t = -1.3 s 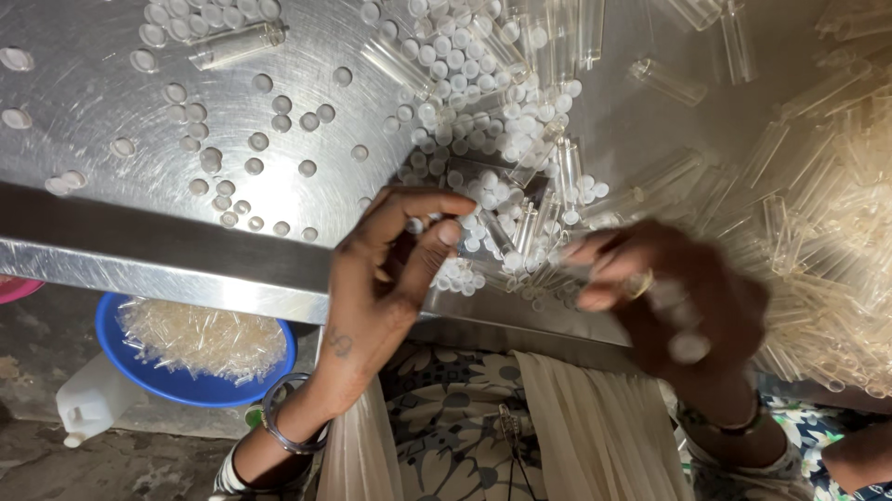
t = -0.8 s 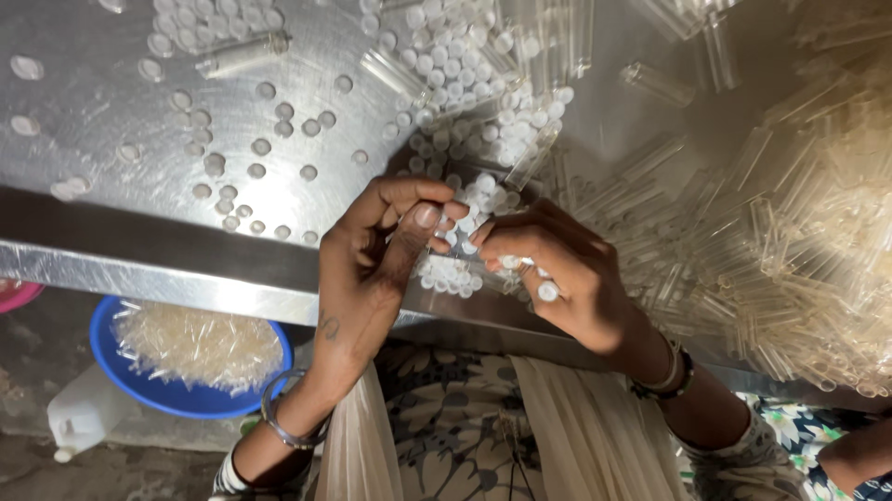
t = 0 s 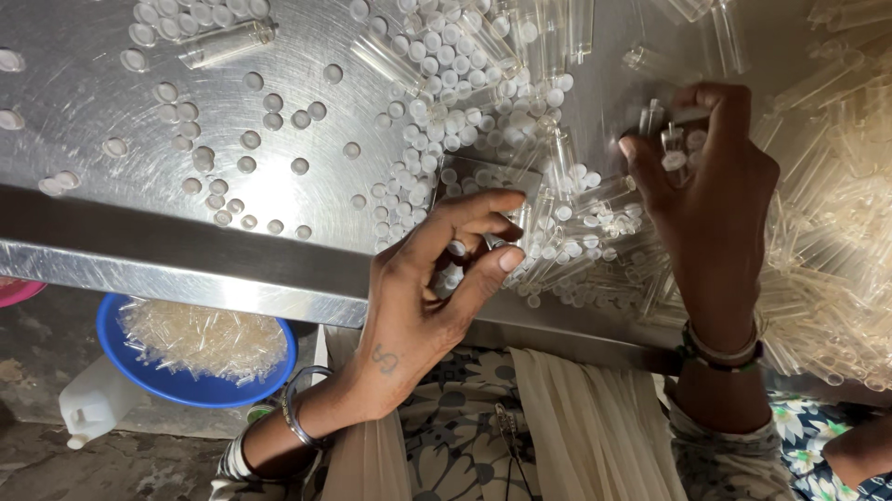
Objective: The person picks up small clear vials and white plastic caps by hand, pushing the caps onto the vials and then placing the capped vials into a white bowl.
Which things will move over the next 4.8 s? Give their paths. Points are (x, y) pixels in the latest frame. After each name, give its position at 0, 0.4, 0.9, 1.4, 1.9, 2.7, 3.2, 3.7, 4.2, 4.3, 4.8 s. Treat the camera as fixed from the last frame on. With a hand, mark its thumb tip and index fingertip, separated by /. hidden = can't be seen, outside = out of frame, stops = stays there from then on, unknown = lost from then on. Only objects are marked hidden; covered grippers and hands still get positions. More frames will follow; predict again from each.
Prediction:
bunch of capped clear vials: (682, 150) (617, 335) (523, 264) (757, 138) (674, 235) (486, 290) (717, 234) (687, 118) (596, 333) (540, 319) (582, 309)
clear vial: (661, 67) (661, 67) (661, 67) (661, 67) (599, 203) hidden hidden hidden hidden hidden hidden
clear vial: (729, 38) (729, 38) (729, 38) (729, 38) (729, 38) (729, 38) (729, 38) (649, 88) (536, 263) (498, 240) hidden
clear vial: (649, 120) (545, 276) hidden hidden hidden hidden hidden hidden hidden hidden hidden
left hand: (507, 256)/(508, 200) (415, 259)/(430, 189) (378, 239)/(403, 205) (406, 205)/(423, 183) (478, 255)/(495, 245) (394, 211)/(461, 136) (392, 188)/(412, 165) (494, 265)/(501, 248) (466, 231)/(467, 195) (445, 232)/(443, 184) (376, 264)/(425, 199)
right hand: (625, 135)/(672, 117) (538, 285)/(569, 271) (478, 241)/(512, 237) (704, 98)/(742, 89) (601, 208)/(612, 176) (479, 247)/(498, 246) (604, 191)/(633, 185) (656, 95)/(677, 56) (534, 300)/(557, 282) (490, 275)/(505, 262) (528, 258)/(561, 236)

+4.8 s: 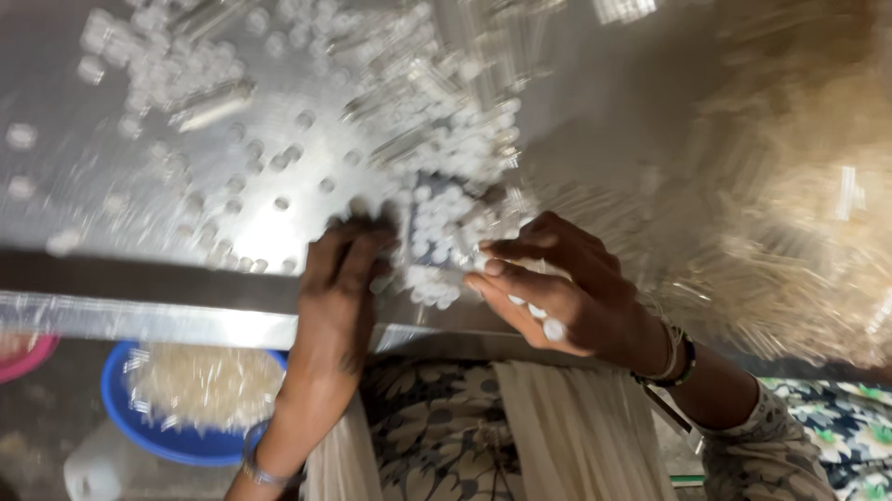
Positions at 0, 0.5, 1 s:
left hand: (352, 294)/(388, 228) (376, 264)/(371, 226) (405, 197)/(411, 179)
right hand: (487, 272)/(507, 248) (831, 56)/outside (551, 246)/(568, 156)

